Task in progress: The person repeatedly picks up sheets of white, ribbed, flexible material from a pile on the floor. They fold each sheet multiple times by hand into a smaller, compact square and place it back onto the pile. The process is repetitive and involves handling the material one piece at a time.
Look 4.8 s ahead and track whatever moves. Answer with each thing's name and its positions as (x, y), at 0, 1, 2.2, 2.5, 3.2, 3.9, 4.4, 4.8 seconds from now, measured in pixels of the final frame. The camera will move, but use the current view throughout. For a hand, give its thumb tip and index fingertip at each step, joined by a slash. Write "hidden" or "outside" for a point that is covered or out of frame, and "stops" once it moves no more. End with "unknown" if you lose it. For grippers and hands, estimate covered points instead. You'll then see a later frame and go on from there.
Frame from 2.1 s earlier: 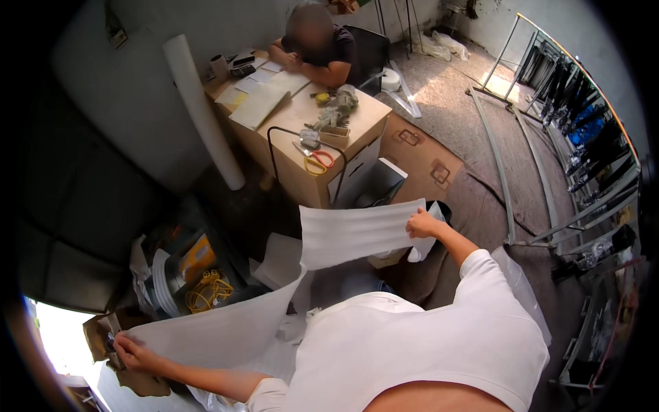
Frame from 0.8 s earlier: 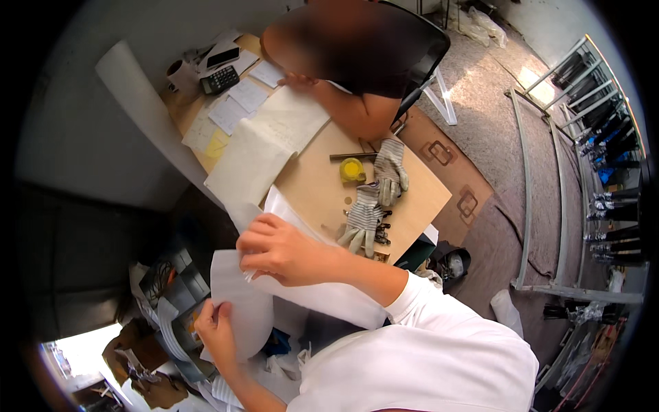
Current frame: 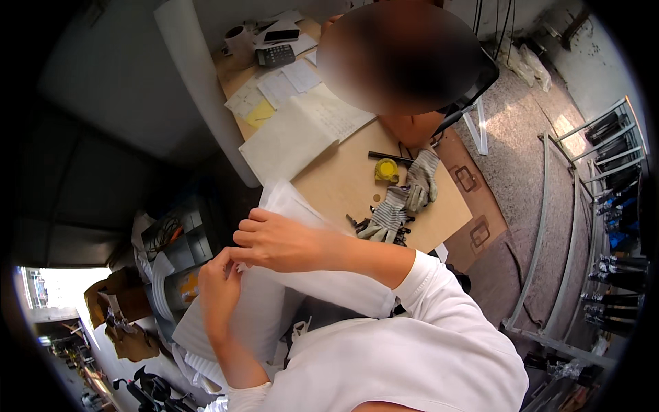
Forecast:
stack of white foam strips: (335, 280) (357, 285) (278, 321) (283, 318) (280, 299) (196, 308) (295, 275) (228, 332)
wide white ribbed foam sheet: (247, 314) (212, 320) (190, 303) (207, 337) (197, 309) (199, 296) (194, 325) (190, 323)
left hand: (239, 264)/(240, 257) (100, 290)/(102, 287) (169, 280)/(168, 276) (186, 278)/(184, 271) (178, 254)/(183, 253) (145, 279)/(147, 282) (148, 358)/(149, 358) (164, 276)/(173, 277)
right hand: (251, 259)/(245, 254) (340, 288)/(335, 280) (221, 257)/(204, 258) (204, 283)/(193, 288) (193, 247)/(176, 237) (257, 320)/(249, 307) (333, 197)/(315, 144) (194, 332)/(189, 335)

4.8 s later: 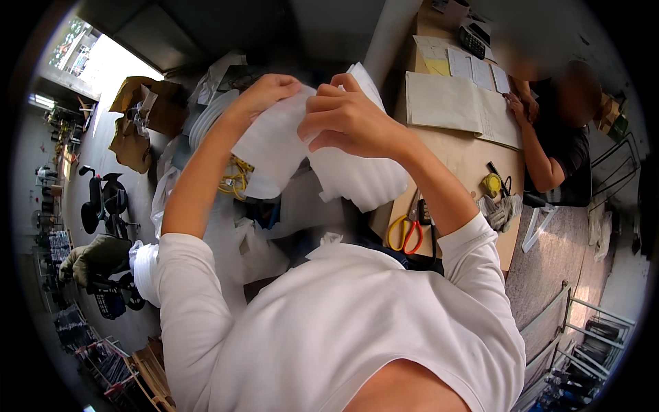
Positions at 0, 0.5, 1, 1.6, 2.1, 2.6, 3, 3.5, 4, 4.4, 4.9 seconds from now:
stack of white foam strips: (360, 170) (314, 170) (261, 178) (330, 154) (292, 170) (191, 254) (170, 266) (137, 276) (145, 266) stops
left hand: (300, 85)/(304, 95) (328, 182)/(323, 155) (221, 171)/(222, 164) (308, 166)/(301, 144) (268, 176)/(261, 161) (169, 263)/(170, 260) (158, 288)/(160, 284) (145, 286)/(150, 283) (211, 268)/(214, 265) (228, 236)/(233, 232) (268, 242)/(269, 239)
right hand: (313, 143)/(311, 139) (297, 128)/(301, 118) (292, 155)/(282, 153) (342, 161)/(343, 139) (300, 170)/(311, 145) (193, 248)/(193, 233) (156, 246)/(151, 239) (185, 243)/(181, 238) (141, 274)/(138, 275) (101, 257)/(101, 255) (287, 205)/(285, 203)

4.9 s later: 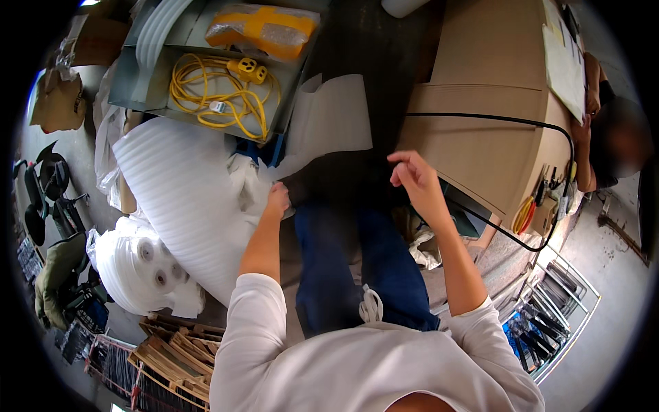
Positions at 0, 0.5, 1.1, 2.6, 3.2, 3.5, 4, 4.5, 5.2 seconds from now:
irregular white foam offcut: (327, 118) (326, 120) (352, 153) (453, 102) (475, 120) (493, 136) (489, 152) (528, 83) (495, 39)
small white foam scrap: hidden hidden hidden (572, 213) (534, 253) (483, 234) hidden hidden hidden
left hand: (283, 188)/(280, 181) (261, 184)/(261, 176) (438, 243)/(452, 218) (559, 188)/(562, 172) (578, 207)/(578, 197) (578, 228)/(579, 224) (581, 220)/(583, 218) unknown
right hand: (400, 166)/(392, 160) (385, 209)/(381, 207) (433, 215)/(428, 206) (568, 227)/(566, 217) (528, 261)/(526, 259) (479, 244)/(477, 243) (544, 247)/(542, 242) (584, 220)/(582, 204) unknown

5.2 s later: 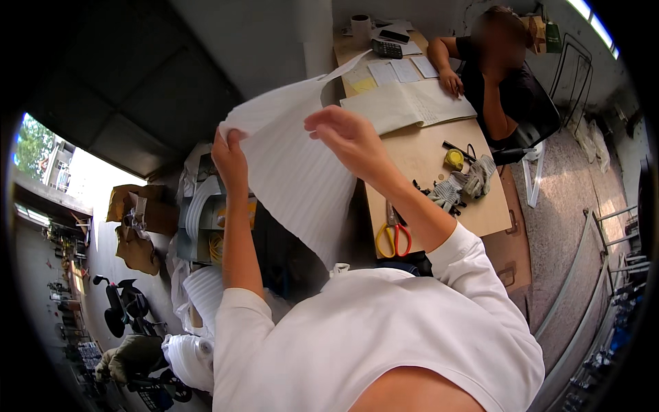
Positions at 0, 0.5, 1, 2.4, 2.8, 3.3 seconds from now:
irregular white foam offcut: (297, 165) (256, 169) (306, 136) (325, 140) (336, 154) (349, 172)
left hand: (233, 129)/(236, 128) (200, 92)/(198, 86) (268, 62)/(263, 72) (297, 101)/(299, 97) (299, 122)/(301, 114) (289, 137)/(298, 136)
right hand: (321, 130)/(309, 124) (295, 65)/(294, 48) (275, 69)/(281, 69) (349, 94)/(340, 95) (329, 111)/(320, 115) (315, 139)/(316, 131)

